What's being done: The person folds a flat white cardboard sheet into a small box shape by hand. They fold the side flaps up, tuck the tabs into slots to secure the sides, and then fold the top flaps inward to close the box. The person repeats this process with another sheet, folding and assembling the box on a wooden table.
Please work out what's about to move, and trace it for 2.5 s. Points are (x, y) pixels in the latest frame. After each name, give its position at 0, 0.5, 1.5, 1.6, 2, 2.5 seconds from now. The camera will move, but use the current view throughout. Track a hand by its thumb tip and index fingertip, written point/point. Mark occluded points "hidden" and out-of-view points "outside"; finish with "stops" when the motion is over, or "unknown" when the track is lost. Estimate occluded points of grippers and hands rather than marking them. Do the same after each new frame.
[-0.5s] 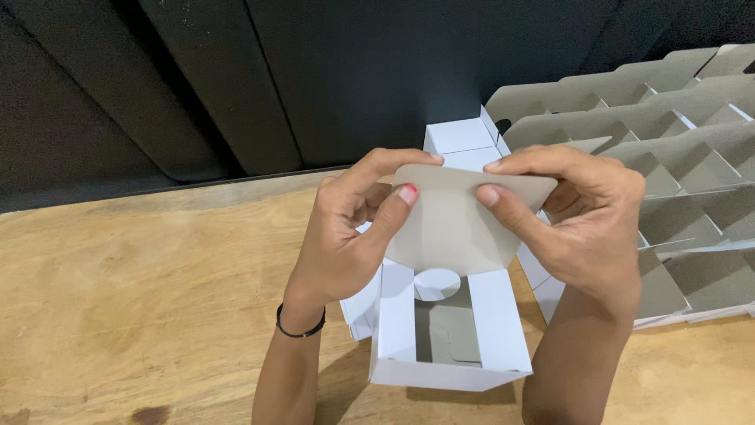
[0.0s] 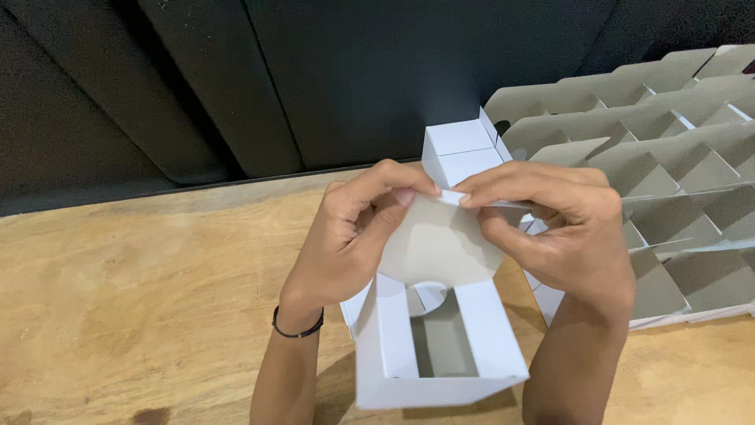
white cardboard box: (441, 301) (445, 297) (444, 279) (442, 286) (431, 271) (434, 272)
left hand: (408, 196)/(436, 203) (435, 220)/(442, 206) (428, 219)/(424, 237) (421, 217)/(415, 239) (398, 191)/(374, 242) (408, 203)/(411, 214)
right hand: (491, 214)/(467, 211) (465, 268)/(466, 228) (441, 219)/(446, 219) (451, 230)/(451, 217) (474, 215)/(460, 207) (488, 202)/(474, 203)

